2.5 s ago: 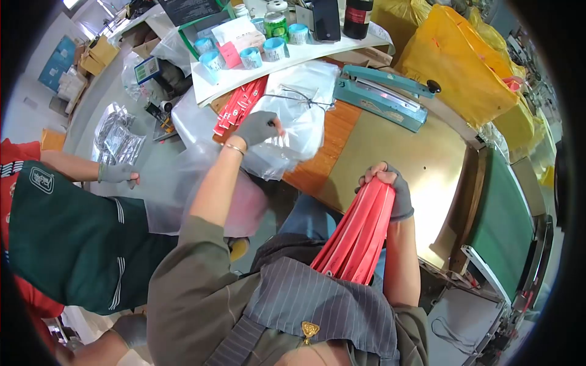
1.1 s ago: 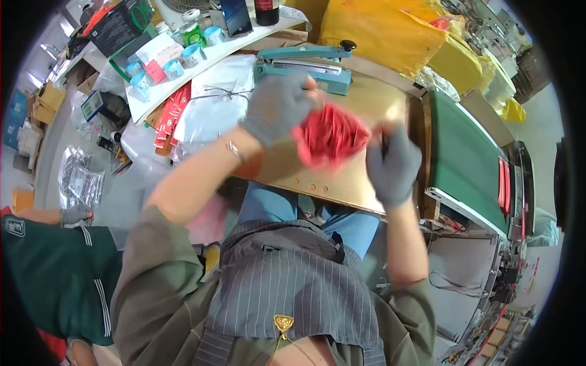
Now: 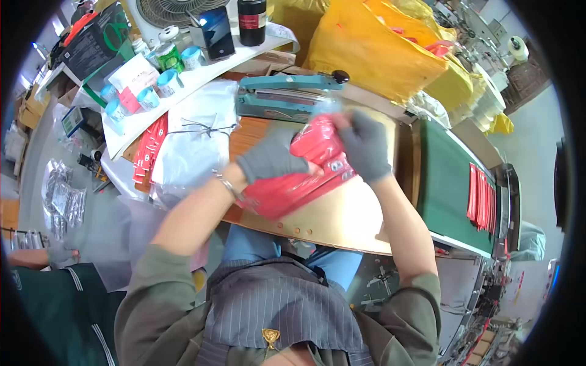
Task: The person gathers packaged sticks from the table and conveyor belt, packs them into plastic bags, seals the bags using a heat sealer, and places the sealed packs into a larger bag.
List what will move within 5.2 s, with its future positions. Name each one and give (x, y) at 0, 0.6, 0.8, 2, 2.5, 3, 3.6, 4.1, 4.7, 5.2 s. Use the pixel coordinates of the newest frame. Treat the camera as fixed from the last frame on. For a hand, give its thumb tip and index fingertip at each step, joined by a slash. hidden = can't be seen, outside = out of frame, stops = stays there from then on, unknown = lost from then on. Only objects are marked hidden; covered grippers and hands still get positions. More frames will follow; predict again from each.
bundle of red packaged sticks: (300, 172) (282, 148) (282, 145) (258, 163) stops
small clear plastic bag: (304, 165) (282, 145) (282, 143) (258, 163) stops
small clear plastic bag: hidden hidden hidden (191, 172) (295, 202) (292, 150) (311, 151) (305, 147) (299, 144) (308, 149)
left hand: (313, 157)/(317, 139) (281, 118)/(279, 119) (284, 119)/(282, 117) (187, 153)/(179, 152) (268, 189)/(270, 186) (317, 164)/(321, 145) (337, 158)/(329, 145) (328, 149)/(319, 138) (329, 152)/(321, 140) (334, 154)/(324, 145)
right hand: (339, 118)/(347, 126) (328, 78)/(334, 83) (329, 78)/(334, 85) (307, 226)/(316, 208) (332, 192)/(331, 195) (338, 224)/(358, 207) (342, 223)/(358, 209) (335, 228)/(355, 212) (338, 227)/(357, 211) (351, 227)/(372, 212)

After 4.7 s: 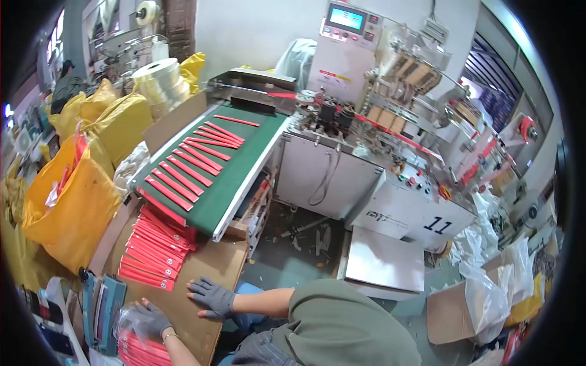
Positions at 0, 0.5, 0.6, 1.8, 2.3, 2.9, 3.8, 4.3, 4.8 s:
bundle of red packaged sticks: (157, 247) (157, 247) (157, 247) (147, 275) (136, 318) outside (128, 320) (140, 316) (124, 361)
small clear plastic bag: (135, 325) (137, 320) (135, 318) (127, 308) (127, 308) (147, 344) (130, 291) (142, 285) (139, 328)
left hand: (143, 300)/(134, 302) (145, 298)/(137, 302) (146, 296)/(138, 298) (129, 265)/(136, 269) (163, 327)/(132, 309) outside (119, 329)/(115, 332) (110, 323)/(113, 323) (88, 344)/(91, 338)
right hand: (202, 315)/(191, 294) (200, 307)/(188, 286) (191, 285)/(180, 260) (134, 264)/(140, 273) (139, 338)/(115, 306) (160, 363)/outside (135, 286)/(131, 283) (132, 266)/(130, 266) (108, 328)/(101, 323)

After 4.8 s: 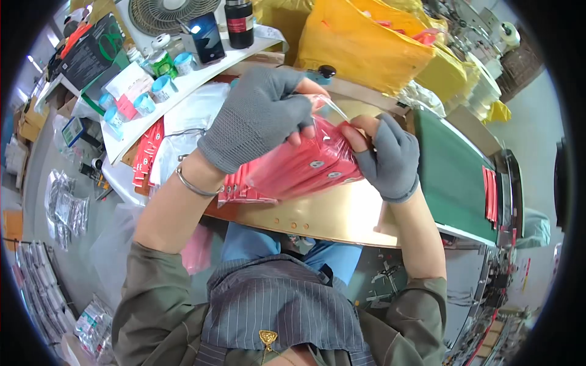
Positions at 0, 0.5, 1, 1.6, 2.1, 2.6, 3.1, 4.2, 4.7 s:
teal heat sealer: (309, 79) (309, 79) (267, 68) (274, 91) (280, 97) stops
large translucent plastic bag: (128, 252) (128, 252) (128, 252) (128, 252) (128, 252) (129, 265) (156, 266) (157, 254) (157, 254)
bundle of red packaged sticks: (240, 186) (240, 186) (240, 186) (240, 186) (213, 170) (38, 298) (135, 279) hidden hidden
small clear plastic bag: (240, 186) (240, 186) (240, 186) (240, 186) (213, 170) (38, 298) (135, 279) hidden hidden
bundle of red packaged sticks: (307, 160) (303, 141) (282, 130) (283, 138) (254, 164) (73, 209) (167, 252) hidden hidden
small clear plastic bag: (309, 156) (309, 148) (285, 140) (283, 150) (258, 165) (113, 162) (181, 244) hidden hidden
small clear plastic bag: hidden hidden hidden hidden hidden hidden hidden (187, 181) (269, 206)
left hand: (316, 100)/(321, 104) (307, 143)/(305, 119) (279, 108)/(280, 111) (280, 115)/(280, 118) (252, 148)/(232, 147) (112, 269)/(102, 260) (140, 311)/(139, 312) (186, 159)/(186, 158) (267, 212)/(264, 200)
right hand: (349, 134)/(356, 124) (331, 70)/(332, 74) (307, 51)/(317, 52) (317, 77)/(325, 80) (258, 165)/(260, 163) (83, 224)/(82, 206) (172, 237)/(165, 231) (309, 217)/(312, 205) (300, 196)/(301, 197)

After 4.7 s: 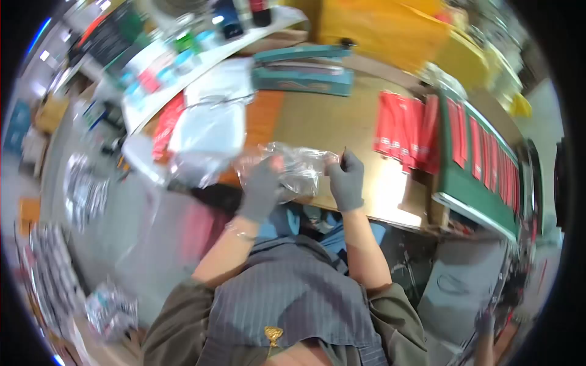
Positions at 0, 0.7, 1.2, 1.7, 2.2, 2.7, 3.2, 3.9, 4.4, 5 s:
bundle of red packaged sticks: (407, 130) (407, 130) (407, 130) (407, 130) (407, 130) (395, 125) (388, 123) (362, 119) (344, 135) (299, 234)
small clear plastic bag: (288, 170) (254, 135) (258, 127) (259, 128) (262, 133) (289, 121) (307, 119) (307, 119) (307, 119) (296, 140)
left hand: (286, 173)/(284, 162) (304, 141)/(290, 122) (307, 136)/(296, 119) (307, 138)/(298, 120) (307, 139)/(295, 122) (338, 129)/(327, 113) (359, 131)/(347, 109) (364, 107)/(359, 105) (343, 167)/(347, 125) (276, 133)/(294, 128)
right hand: (321, 160)/(322, 162) (345, 188)/(364, 172) (346, 188)/(366, 172) (345, 186)/(365, 172) (345, 181)/(367, 164) (402, 116)/(417, 118) (446, 128)/(461, 128) (369, 106)/(359, 108) (324, 147)/(350, 104) (308, 160)/(295, 142)

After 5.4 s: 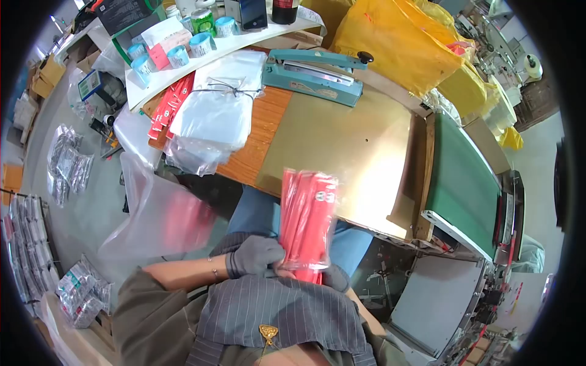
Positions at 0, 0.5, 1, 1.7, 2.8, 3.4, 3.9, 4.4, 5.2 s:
bundle of red packaged sticks: (307, 224) (371, 136) (369, 144) (314, 135) (287, 116) (281, 128) stops
small clear plastic bag: (308, 220) (365, 129) (364, 137) (315, 139) (287, 116) (280, 128) stops
small clear plastic bag: hidden hidden hidden hidden hidden (241, 131) (323, 169) (295, 129) (296, 126)
left hand: (293, 261)/(277, 252) (336, 114)/(331, 113) (367, 97)/(368, 101) (320, 112)/(318, 113) (289, 93)/(282, 86) (253, 115)/(256, 126) (314, 156)/(328, 147) (334, 139)/(324, 123) (333, 138)/(321, 121)
right hand: (320, 238)/(310, 231) (421, 140)/(421, 135) (439, 134)/(438, 128) (364, 50)/(371, 53) (332, 148)/(356, 131) (338, 185)/(340, 175) (343, 180)/(346, 171) (342, 197)/(361, 183) (344, 194)/(361, 181)

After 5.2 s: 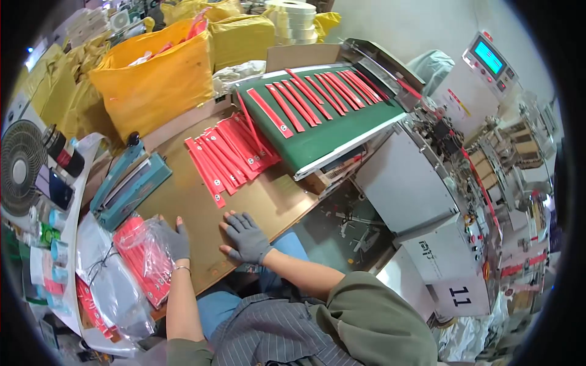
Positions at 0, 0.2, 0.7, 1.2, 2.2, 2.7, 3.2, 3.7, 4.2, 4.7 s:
bundle of red packaged sticks: (231, 154) (231, 154) (231, 154) (231, 154) (231, 154) (231, 154) (233, 151) (218, 158) (202, 183) (186, 207)
small clear plastic bag: (151, 242) (155, 245) (154, 244) (152, 246) (152, 244) (156, 244) (155, 225) (169, 198) stops
left hand: (178, 219)/(160, 217) (178, 219)/(160, 217) (178, 220)/(159, 217) (177, 219)/(160, 216) (176, 220)/(160, 215) (178, 222)/(160, 219) (175, 195)/(167, 197) (204, 149)/(186, 156) (189, 161)/(195, 170) (202, 232)/(173, 193)
right hand: (224, 247)/(225, 223) (224, 247)/(224, 223) (225, 249)/(224, 224) (226, 249)/(227, 224) (227, 249)/(226, 224) (225, 245)/(225, 220) (284, 94)/(300, 94) (220, 145)/(240, 130) (193, 164)/(194, 172) (181, 233)/(170, 180)

